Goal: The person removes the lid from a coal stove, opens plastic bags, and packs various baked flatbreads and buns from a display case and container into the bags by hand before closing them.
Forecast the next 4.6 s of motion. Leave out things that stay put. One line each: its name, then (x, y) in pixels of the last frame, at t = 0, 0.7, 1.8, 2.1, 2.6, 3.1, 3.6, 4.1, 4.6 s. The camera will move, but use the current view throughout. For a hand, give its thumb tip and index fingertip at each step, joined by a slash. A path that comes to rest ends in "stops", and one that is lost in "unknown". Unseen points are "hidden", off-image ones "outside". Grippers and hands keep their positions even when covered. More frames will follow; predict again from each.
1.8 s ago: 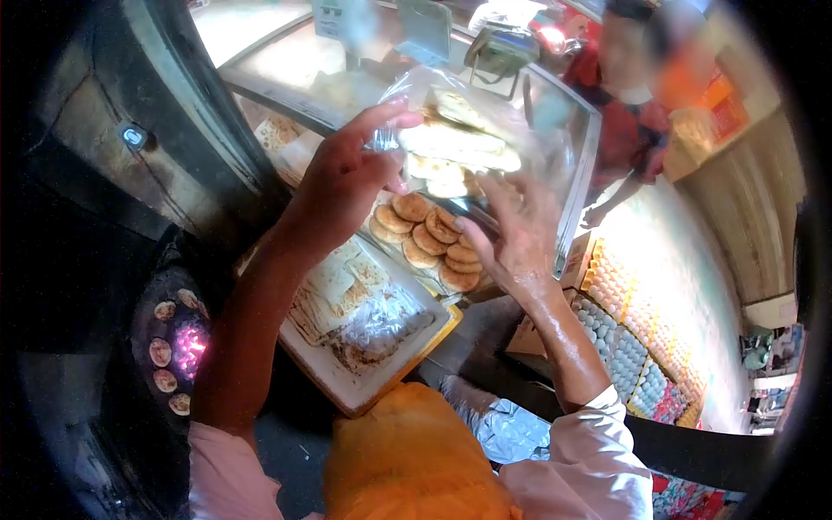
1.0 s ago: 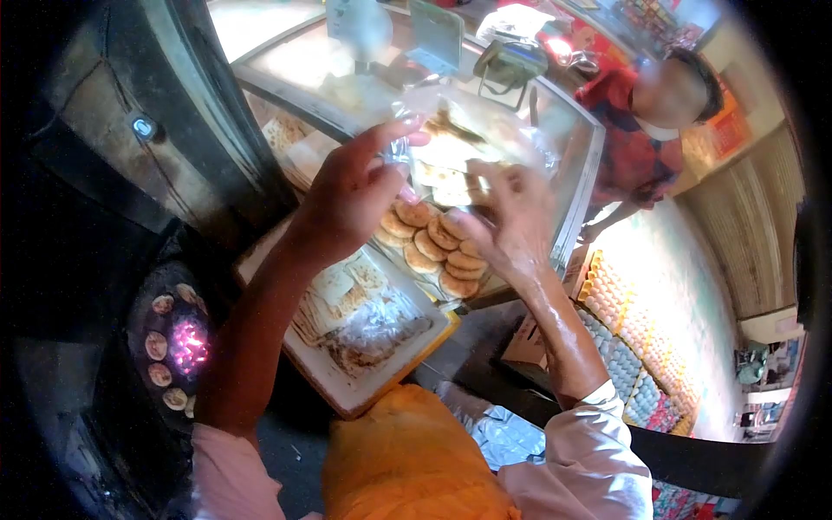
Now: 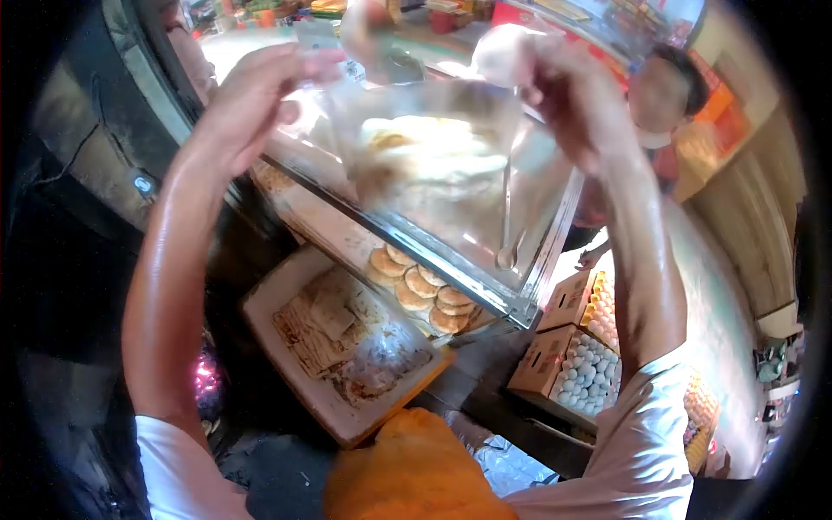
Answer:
clear bag of square flatbreads: (429, 159) (480, 221) (487, 254) (476, 247) (436, 207) (437, 198) (444, 188) (457, 201) (429, 184)
left hand: (314, 64)/(331, 72) (470, 169)/(485, 158) (462, 237)/(458, 240) (456, 243)/(451, 241) (467, 234)/(466, 226) (467, 249)/(461, 248) (470, 240)/(469, 228) (444, 256)/(434, 258) (346, 242)/(338, 213)
right hand: (531, 48)/(517, 53) (500, 170)/(497, 155) (500, 225)/(490, 216) (500, 209)/(505, 207) (491, 223)/(484, 214) (485, 256)/(488, 237) (478, 234)/(465, 219) (480, 244)/(474, 236) (437, 226)/(419, 191)

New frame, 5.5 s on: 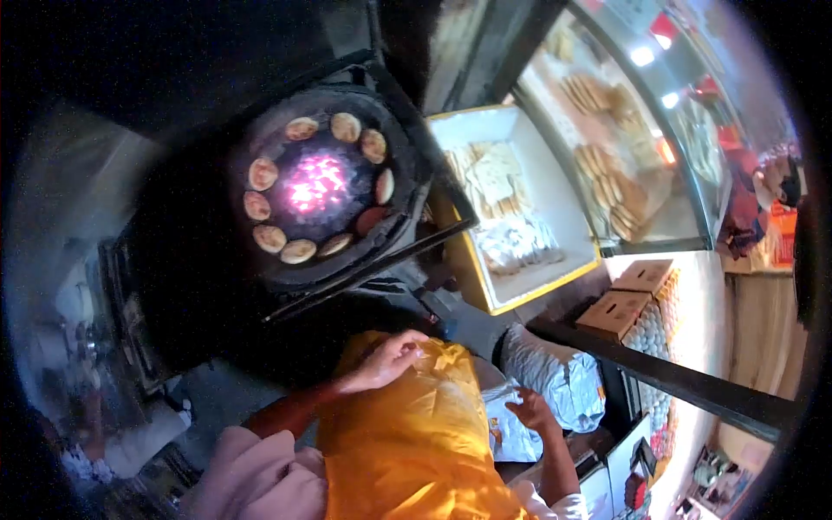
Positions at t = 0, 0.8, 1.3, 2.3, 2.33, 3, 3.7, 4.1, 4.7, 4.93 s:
small clear plastic bag: hidden hidden outside outside outside (569, 517) outside outside (447, 486) (452, 435)
left hand: (419, 353)/(423, 340) (311, 399)/(312, 391) (291, 395)/(290, 396) (345, 433)/(338, 436) (348, 434)/(342, 437) (400, 455)/(393, 450) (456, 487)/(453, 479) (478, 509)/(493, 495) (443, 430)/(461, 417) (447, 379)/(458, 378)
right hand: (507, 405)/(516, 388) (463, 435)/(470, 426) (385, 502)/(390, 500) outside outside (548, 517)/(549, 515) outside outside (473, 455)/(456, 420) (482, 405)/(478, 390)

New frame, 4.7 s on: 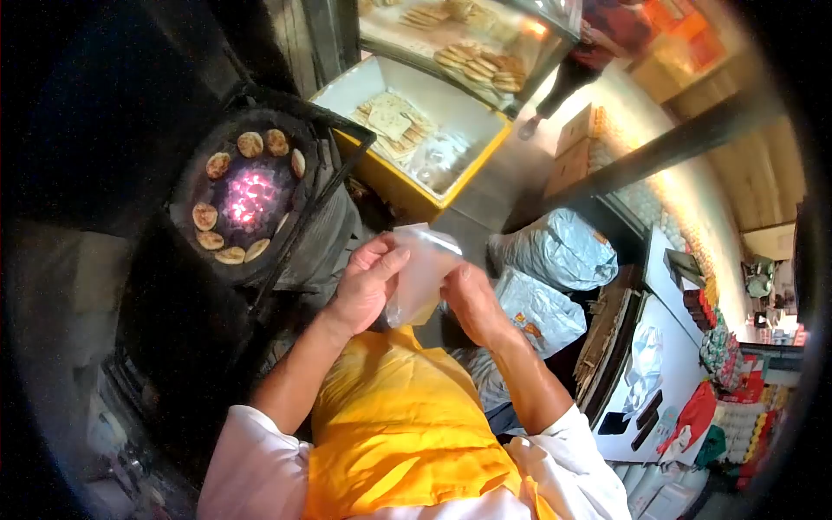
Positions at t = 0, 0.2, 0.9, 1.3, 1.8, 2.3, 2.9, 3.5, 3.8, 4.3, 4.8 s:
small clear plastic bag: (419, 273) (393, 225) (494, 123) (518, 104) (500, 113) (467, 145) (451, 68) (439, 83) (440, 75) (433, 70) (427, 58)
stack of round golden buns: (454, 57) (454, 57) (454, 57) (454, 57) (454, 57) (454, 57) (454, 57) (446, 61) (445, 60) (454, 50) (431, 93)
left hand: (400, 249)/(413, 235) (390, 224)/(402, 222) (405, 152)/(409, 140) (496, 126)/(488, 117) (491, 153)/(494, 131) (461, 144)/(464, 162) (397, 110)/(393, 105) (416, 133)/(414, 130) (414, 121)/(413, 122) (401, 117)/(398, 114) (414, 104)/(401, 75)
right hand: (454, 269)/(424, 257) (433, 224)/(424, 219) (508, 132)/(505, 135) (509, 128)/(505, 125) (498, 148)/(492, 150) (469, 155)/(462, 163) (480, 108)/(483, 112) (444, 46)/(449, 48) (448, 68)/(449, 41) (450, 43)/(455, 40) (446, 72)/(430, 78)

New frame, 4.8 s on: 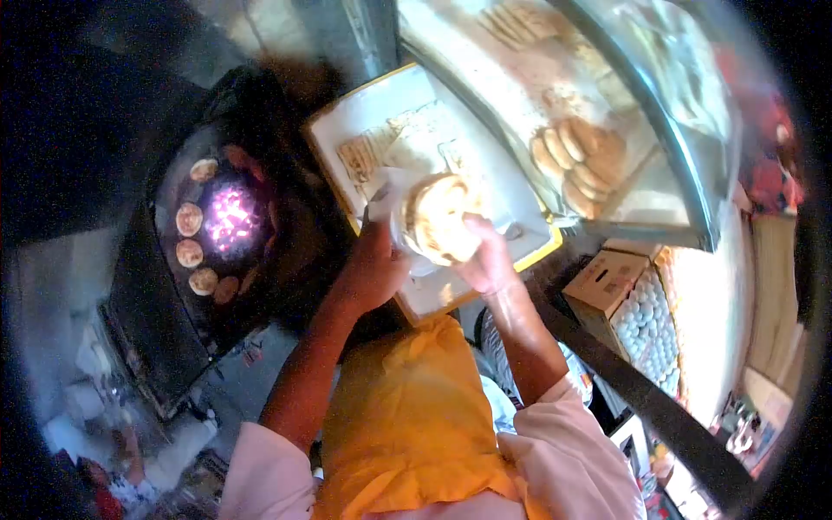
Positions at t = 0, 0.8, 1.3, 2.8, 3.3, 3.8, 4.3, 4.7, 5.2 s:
small clear plastic bag: (419, 227) (447, 238) (470, 217) (485, 209) (511, 177) (501, 163) (501, 167) (498, 181) (506, 222)
stack of round golden buns: (442, 218) (458, 229) (459, 209) (465, 200) (489, 177) (480, 162) (483, 169) (478, 188) (501, 211)
left hand: (399, 248)/(395, 193) (442, 235)/(459, 191) (446, 207)/(451, 176) (450, 194)/(459, 173) (460, 184)/(472, 168) (448, 170)/(459, 158) (450, 173)/(459, 170) (453, 206)/(464, 182) (479, 205)/(466, 151)
right hand: (467, 218)/(448, 197) (458, 255)/(472, 223) (489, 241)/(485, 211) (528, 232)/(529, 221) (565, 163)/(551, 168) (569, 151)/(547, 152) (583, 134)/(559, 136) (565, 141)/(548, 131) (574, 183)/(560, 165)

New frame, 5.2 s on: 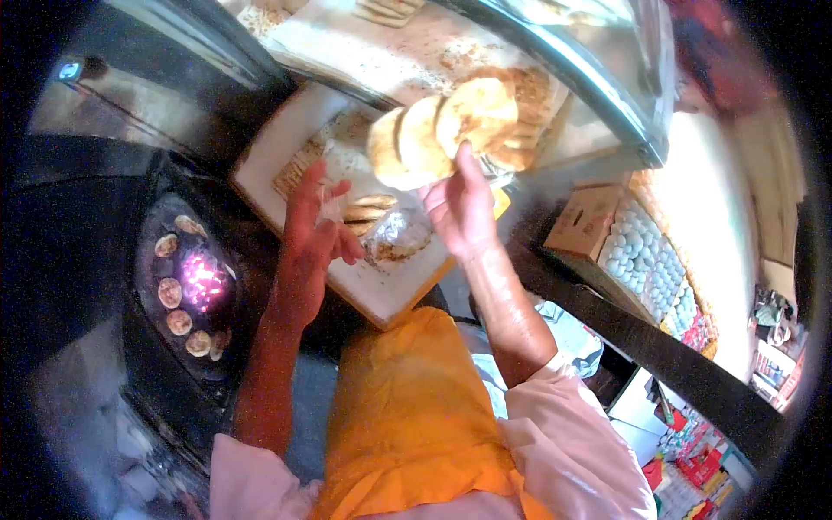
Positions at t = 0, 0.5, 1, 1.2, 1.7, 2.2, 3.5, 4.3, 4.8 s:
small clear plastic bag: (380, 221) (375, 255) (372, 277) (373, 261) (381, 253) (396, 266) (378, 235) (371, 230) (360, 229)
stack of round golden buns: (368, 213) (379, 239) (388, 259) (391, 266) (401, 244) (408, 257) (387, 230) (381, 232) (374, 230)
stack of round golden buns: (435, 134) (372, 237) (363, 255) (359, 263) (360, 260) (371, 277) (352, 243) (348, 236) (342, 233)
stack of round golden buns: (523, 101) (523, 101) (523, 101) (523, 101) (523, 101) (523, 101) (523, 101) (523, 101) (507, 91)
left hand: (334, 219)/(322, 167) (353, 217)/(358, 179) (357, 259)/(371, 244) (321, 264)/(336, 251) (314, 255)/(324, 249) (346, 302)/(351, 293) (327, 258)/(338, 256) (374, 284)/(381, 272) (370, 283)/(375, 273)
right hand: (462, 145)/(445, 131) (376, 254)/(372, 218) (360, 285)/(363, 253) (400, 280)/(402, 248) (447, 251)/(437, 241) (464, 262)/(456, 252) (451, 241)/(439, 234) (458, 175)/(462, 152) (525, 102)/(530, 108)

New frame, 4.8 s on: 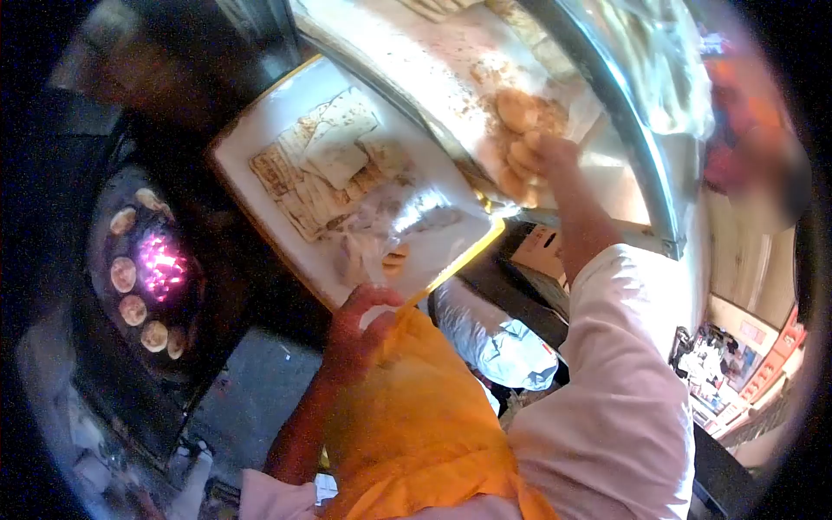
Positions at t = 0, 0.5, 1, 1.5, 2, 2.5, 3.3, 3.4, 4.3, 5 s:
small clear plastic bag: (380, 253) (382, 234) (378, 255) (416, 336) (390, 363) (432, 435) (598, 486) (598, 491) (429, 356) (395, 306)
stack of round golden buns: (395, 257) (397, 228) (396, 255) hidden hidden hidden hidden hidden (445, 353) hidden
stack of round golden buns: (364, 260) (364, 239) (362, 258) hidden hidden hidden hidden hidden (413, 357) hidden
stack of round golden buns: (525, 117) (518, 111) (497, 108) (414, 296) (382, 319) (401, 418) (572, 481) (568, 488) (383, 354) hidden
left hand: (387, 316)/(391, 304) (392, 310)/(393, 299) (381, 315)/(383, 293) (402, 352)/(387, 275) (368, 418)/(384, 341) (349, 446)/(382, 419) (600, 491)/(636, 452) (587, 495)/(634, 452) (357, 396)/(362, 392) (376, 358)/(386, 351)
right hand: (540, 132)/(541, 138) (536, 107)/(533, 105) (505, 103)/(512, 108) (434, 279)/(416, 268) (409, 347)/(416, 309) (517, 408)/(518, 396) (661, 457)/(653, 448) (655, 472)/(647, 463) (509, 314)/(499, 314) (376, 301)/(382, 294)

